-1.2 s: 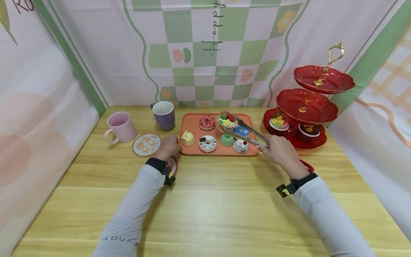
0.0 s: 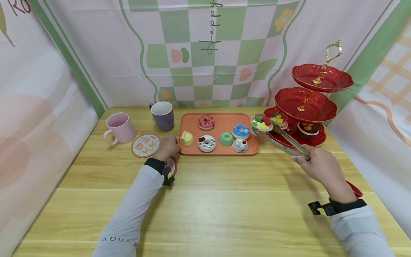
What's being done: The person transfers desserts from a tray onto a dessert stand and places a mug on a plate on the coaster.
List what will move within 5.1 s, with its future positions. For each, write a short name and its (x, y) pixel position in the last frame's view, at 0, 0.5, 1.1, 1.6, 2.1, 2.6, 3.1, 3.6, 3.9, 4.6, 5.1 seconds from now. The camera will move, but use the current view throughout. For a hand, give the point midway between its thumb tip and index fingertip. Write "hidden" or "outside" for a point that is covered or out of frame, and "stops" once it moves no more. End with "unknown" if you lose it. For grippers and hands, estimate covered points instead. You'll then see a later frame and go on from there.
metal tongs with red handle: (288, 144) (307, 147) (316, 153) (321, 154) (322, 152) (323, 151) (326, 151) (326, 151) (329, 150) (311, 148) (295, 148)
pink fruit cupcake with strawberry: (262, 125) (280, 127) (291, 132) (298, 133) stops
right hand: (305, 157) (320, 159) (330, 164) (335, 165) (334, 167) (336, 167) (339, 166) (341, 165) (345, 168) (326, 165) (310, 162)

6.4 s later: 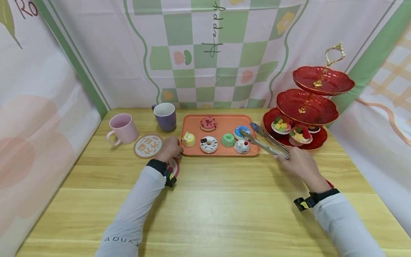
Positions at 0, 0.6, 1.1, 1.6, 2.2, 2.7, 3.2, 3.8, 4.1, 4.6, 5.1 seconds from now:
metal tongs with red handle: (269, 144) (262, 140) (260, 141) (259, 140) (261, 140) (267, 135) (277, 129) (290, 118) (298, 114) (308, 111) (313, 111)
blue iced donut: (243, 132) (243, 132) (243, 132) (242, 132) (243, 131) (247, 126) (254, 117) (267, 105) (274, 101) (284, 98) (291, 99)
right hand: (287, 158) (280, 154) (279, 153) (279, 154) (280, 152) (285, 146) (294, 139) (307, 131) (314, 127) (325, 123) (330, 126)

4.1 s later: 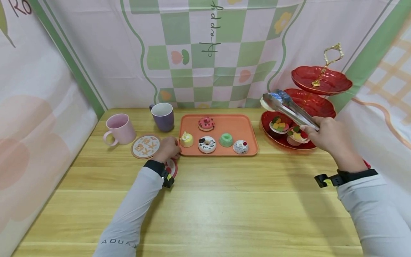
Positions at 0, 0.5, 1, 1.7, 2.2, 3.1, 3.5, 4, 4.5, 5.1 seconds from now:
metal tongs with red handle: (296, 114) (305, 111) (310, 111) (307, 111) (306, 111) (307, 109) (299, 107) (285, 114) (274, 119) (257, 127)
blue iced donut: (272, 101) (282, 97) (288, 99) (287, 101) stops
right hand: (311, 127) (322, 123) (327, 125) (324, 126) (323, 124) (324, 125) (317, 124) (304, 125) (293, 128) (277, 137)

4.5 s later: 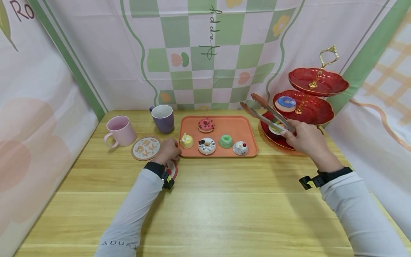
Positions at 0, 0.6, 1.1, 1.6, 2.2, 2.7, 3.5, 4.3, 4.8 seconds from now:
metal tongs with red handle: (273, 120) (256, 128) (242, 138) (236, 146) (231, 152) (231, 152) (232, 152) (243, 150) (250, 148)
white donut with chocolate drizzle: (206, 146) (206, 146) (206, 146) (206, 146) (206, 146) (207, 146) (207, 146) (216, 141) (222, 137)
right hand: (292, 129) (276, 138) (262, 145) (256, 152) (251, 159) (251, 159) (252, 159) (263, 155) (270, 154)

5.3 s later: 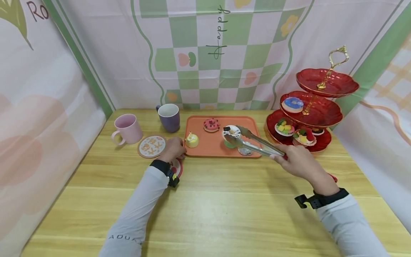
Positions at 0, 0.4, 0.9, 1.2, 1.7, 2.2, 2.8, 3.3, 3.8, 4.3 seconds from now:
metal tongs with red handle: (261, 146) (266, 142) (277, 138) (287, 135) (303, 130) (320, 128) (334, 129) (339, 130) (346, 131) (345, 130)
white donut with chocolate drizzle: (231, 133) (236, 129) (247, 123) (256, 117) (271, 111) (288, 107) (301, 108) (307, 111) (313, 113) (312, 117)
right hand: (280, 153) (286, 150) (298, 147) (309, 144) (325, 140) (340, 139) (355, 140) (361, 142) (368, 141) (369, 142)

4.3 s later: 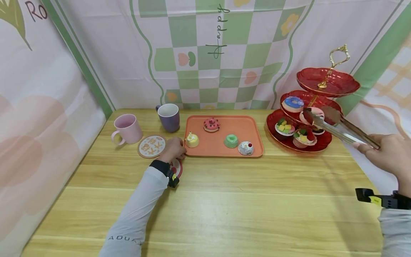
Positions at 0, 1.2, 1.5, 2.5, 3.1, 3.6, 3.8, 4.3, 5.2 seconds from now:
metal tongs with red handle: (346, 130) (333, 128) (315, 131) (283, 131) (265, 135) (257, 135) (253, 135) (243, 134) (232, 132)
right hand: (370, 142) (354, 142) (337, 142) (305, 140) (286, 144) (276, 143) (273, 144) (263, 143) (249, 140)

